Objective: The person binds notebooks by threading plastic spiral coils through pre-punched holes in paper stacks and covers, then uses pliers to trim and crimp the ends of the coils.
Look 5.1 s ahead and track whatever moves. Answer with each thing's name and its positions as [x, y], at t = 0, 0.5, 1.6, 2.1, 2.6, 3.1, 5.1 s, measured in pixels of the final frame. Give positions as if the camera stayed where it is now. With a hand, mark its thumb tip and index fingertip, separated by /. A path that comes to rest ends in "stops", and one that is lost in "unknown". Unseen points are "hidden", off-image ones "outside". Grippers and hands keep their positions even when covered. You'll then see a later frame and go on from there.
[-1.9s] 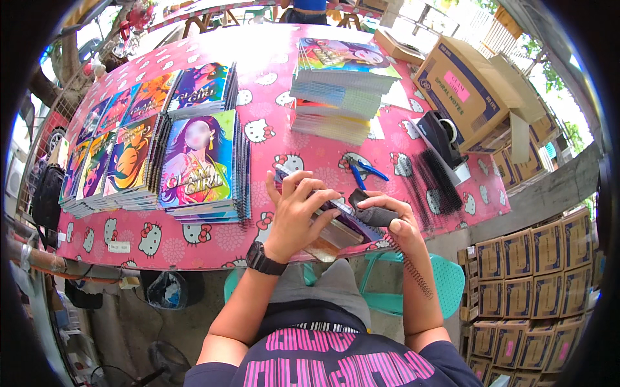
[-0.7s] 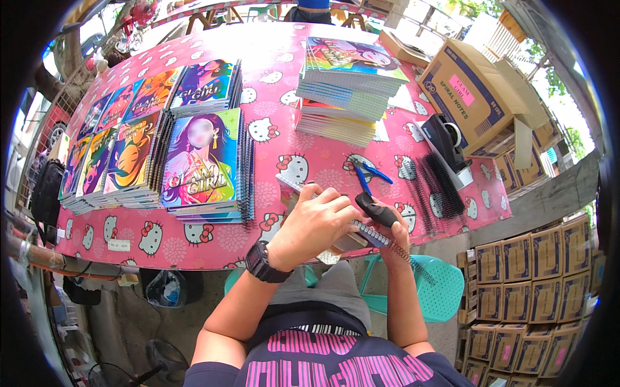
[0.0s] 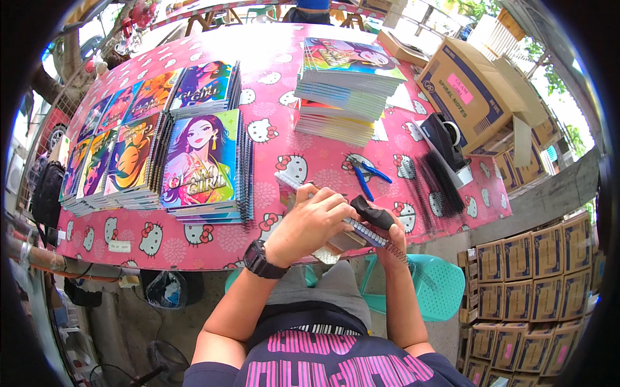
blue-handled pliers: [367, 175] [367, 175] [367, 175] [392, 160] [416, 225] [384, 229] [373, 239]
black rubber grip pad: [372, 213] [390, 192] stops
Glam Girl notebook: [343, 219] [343, 212] [356, 213] [345, 200] [345, 195] [345, 199] [346, 200]
black spiral coil: [391, 247] [400, 240] [408, 227] [404, 204] [397, 190] [400, 194] [404, 195]
wooden notebook holder: [334, 246] [334, 246] [340, 234] [337, 226] [337, 228] [338, 230] [335, 203]
left hand: [348, 227]/[351, 217] [341, 210]/[344, 199] [360, 216]/[359, 206] [367, 201]/[369, 192] [350, 189]/[353, 181] [354, 201]/[357, 190] [354, 221]/[358, 199]
right hand: [393, 227]/[367, 209] [401, 219]/[404, 191] [404, 174]/[405, 160] [398, 166]/[399, 157] [389, 228]/[385, 214] [360, 230]/[365, 218] [356, 230]/[359, 215]

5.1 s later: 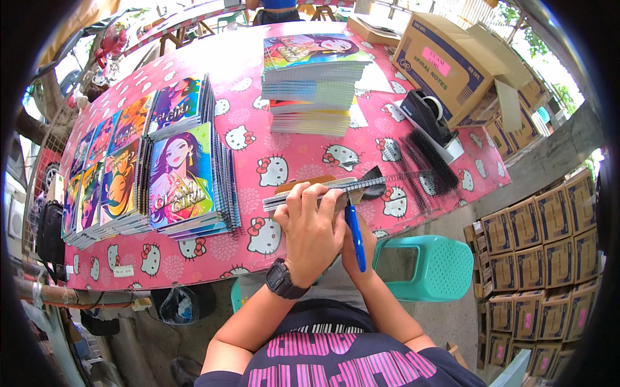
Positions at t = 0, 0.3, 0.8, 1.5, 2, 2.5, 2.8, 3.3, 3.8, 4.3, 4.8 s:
blue-handled pliers: [354, 230] [360, 220] [343, 226] [381, 229] [371, 236] [358, 228] [352, 219] [332, 228] [378, 212] [397, 154] [361, 157]
black rubber grip pad: [370, 184] [370, 184] [370, 184] [370, 184] [370, 184] [370, 184] [370, 184] [370, 184] [370, 184] [370, 184] [346, 181]
Glam Girl notebook: [325, 193] [325, 192] [323, 191] [330, 200] [330, 200] [328, 199] [330, 196] [328, 196] [328, 194] [327, 204] [330, 207]
black spiral coil: [385, 179] [383, 174] [380, 174] [387, 192] [387, 192] [385, 190] [386, 186] [385, 191] [385, 184] [384, 218] [384, 219]
wooden notebook holder: [315, 198] [314, 198] [314, 198] [313, 197] [313, 197] [313, 197] [313, 197] [313, 197] [311, 203] [313, 226] [315, 230]
left hand: [337, 214]/[336, 191] [335, 204]/[336, 186] [333, 199]/[337, 188] [333, 211]/[338, 202] [333, 219]/[338, 205] [338, 217]/[338, 204] [337, 213]/[339, 200] [336, 207]/[340, 199] [333, 196]/[338, 192] [348, 212]/[351, 202] [346, 209]/[344, 201]
right hand: [342, 222]/[344, 207] [344, 219]/[342, 203] [336, 219]/[341, 205] [365, 227]/[363, 211] [357, 236]/[355, 228] [360, 229]/[359, 223] [361, 223]/[358, 211] [364, 225]/[367, 223] [406, 201]/[399, 189] [394, 163]/[397, 159] [353, 192]/[370, 168]

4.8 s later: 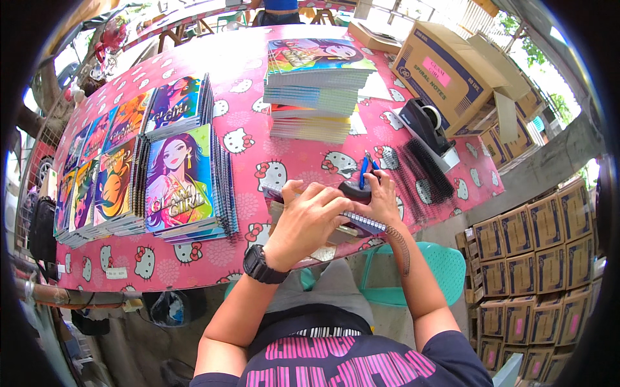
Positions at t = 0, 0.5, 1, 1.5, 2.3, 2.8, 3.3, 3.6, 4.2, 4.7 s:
black rubber grip pad: [356, 193] [374, 204] [366, 213] [356, 196] [326, 190] [311, 180] [330, 183] hidden hidden hidden
black spiral coil: [386, 228] [389, 232] [381, 236] [363, 229] [344, 215] [339, 211] [334, 207] [338, 201] [345, 211] [332, 206]
wooden notebook holder: [318, 238] [307, 246] stops
left hand: [348, 217]/[346, 209] [348, 219]/[346, 211] [326, 222]/[319, 207] [320, 214]/[277, 171] [297, 199]/[275, 173] [297, 200]/[275, 172] [288, 192]/[280, 173] [319, 200]/[316, 184] [328, 217]/[323, 204] [336, 211]/[324, 199]
right hand: [351, 199]/[369, 176] [393, 199]/[373, 196] [393, 228]/[361, 217] [377, 211]/[356, 202] [341, 190]/[328, 184] [320, 182]/[313, 177] [338, 192]/[335, 171] [331, 211]/[336, 185] [322, 224]/[332, 194] [336, 216]/[347, 204]

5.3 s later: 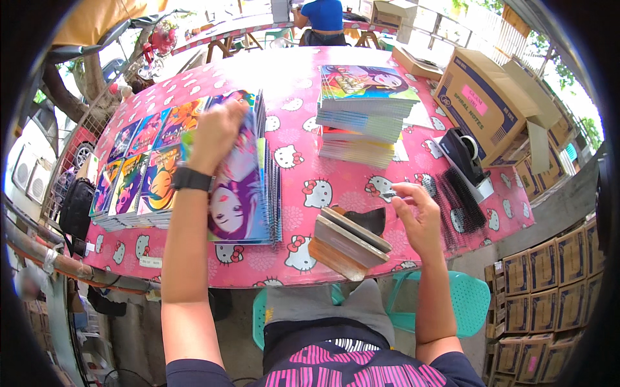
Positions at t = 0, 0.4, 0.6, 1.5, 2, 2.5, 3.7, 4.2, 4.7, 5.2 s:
black rubber grip pad: [366, 222] [366, 222] [366, 222] [366, 222] [366, 222] [366, 222] [366, 222] [366, 222] [367, 220] [401, 245]
Glam Girl notebook: [228, 179] [239, 183] stops
Glam Girl notebook: [366, 82] [366, 82] [363, 83] [387, 224] [380, 225] [350, 231] [359, 229] [357, 229] [355, 225] [357, 223]
black spiral coil: [260, 174] [273, 180] stops
black spiral coil: hidden hidden hidden hidden hidden hidden [425, 262] [422, 266] [414, 270] [415, 276]
wooden notebook holder: [347, 248] [347, 248] [347, 248] [347, 248] [347, 248] [347, 248] [339, 246] [334, 242] stops
left hand: [241, 108]/[239, 109] [268, 140]/[258, 142] [268, 141]/[259, 141] [346, 208]/[346, 182] [339, 205]/[343, 180] [322, 197]/[318, 186] [395, 258]/[398, 244] [392, 255]/[399, 246] [398, 261]/[401, 253] [400, 262]/[400, 249]
right hand: [399, 194]/[398, 184] [420, 102]/[424, 103] [402, 95]/[410, 104] [398, 260]/[403, 245] [387, 265]/[393, 249] [393, 259]/[392, 231] [413, 260]/[411, 250] [407, 265]/[406, 243] [377, 220]/[383, 203] [400, 251]/[406, 231]

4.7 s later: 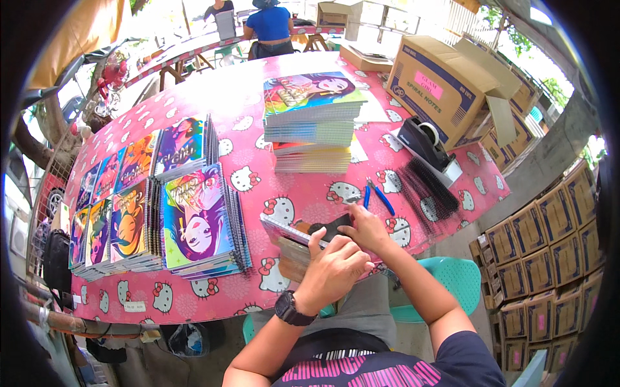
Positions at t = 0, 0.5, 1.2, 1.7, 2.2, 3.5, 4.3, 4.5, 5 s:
black rubber grip pad: [332, 227] [373, 246] [371, 242] [360, 248] [348, 234] [337, 280] [347, 266] [343, 261] [316, 268]
black spiral coil: [387, 273] [392, 276] [394, 279] [400, 281] [378, 263] [364, 248] [391, 274] [389, 276] [384, 273]
wooden notebook holder: [300, 261] [300, 261] [300, 261] [308, 261] [321, 266] [324, 273] stops
left hand: [369, 267]/[370, 258] [371, 268]/[368, 255] [363, 269]/[362, 256] [346, 262]/[344, 233] [326, 252]/[315, 220] [335, 245]/[339, 234] [343, 262]/[341, 251] [345, 258]/[342, 250] [327, 257]/[335, 241]
right hand: [343, 226]/[346, 207] [373, 252]/[374, 231] [381, 249]/[367, 237] [376, 256]/[367, 239] [366, 245]/[354, 232] [366, 300]/[349, 271] [387, 269]/[370, 238] [385, 251]/[361, 239] [389, 259]/[356, 245]

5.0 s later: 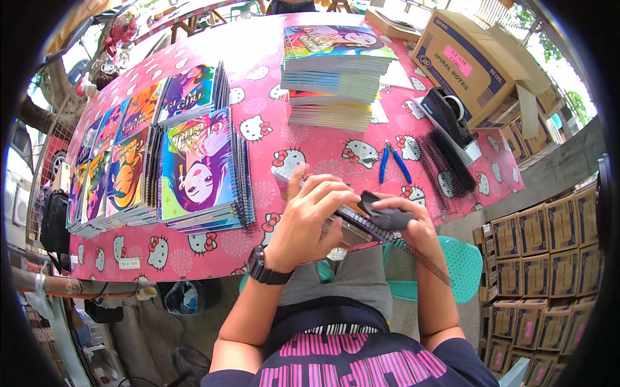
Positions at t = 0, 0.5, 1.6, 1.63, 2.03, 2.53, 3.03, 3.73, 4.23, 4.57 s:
blue-handled pliers: [392, 161] [392, 161] [392, 161] [392, 161] [393, 159] [504, 179] [409, 219] [402, 228] [394, 223] [394, 213]
black rubber grip pad: [387, 214] [393, 201] [385, 178] [384, 178] [375, 169] stops
Glam Girl notebook: [334, 208] [339, 207] [343, 199] [343, 197] [342, 191] [340, 191] [340, 190] [341, 191] [339, 189] [337, 182]
black spiral coil: [402, 244] [395, 235] [396, 201] [396, 198] [403, 188] [402, 178] [404, 179] [405, 173] [404, 174] [400, 161]
wooden notebook holder: [339, 235] [339, 235] [343, 229] [342, 229] [341, 228] [342, 220] stops
left hand: [342, 217]/[354, 200] [343, 215]/[343, 199] [348, 195]/[351, 186] [347, 192]/[351, 183] [350, 181]/[350, 172] [348, 187]/[348, 176] [351, 187]/[347, 178] [353, 187]/[350, 176] [355, 185]/[349, 178] [351, 182]/[349, 173]
right hand: [412, 228]/[374, 209] [395, 215]/[371, 200] [364, 205]/[367, 182] [364, 204]/[367, 181] [394, 168]/[396, 155] [497, 168]/[490, 148] [370, 219]/[372, 199] [369, 222]/[371, 197] [365, 218]/[367, 201] [361, 210]/[366, 182]

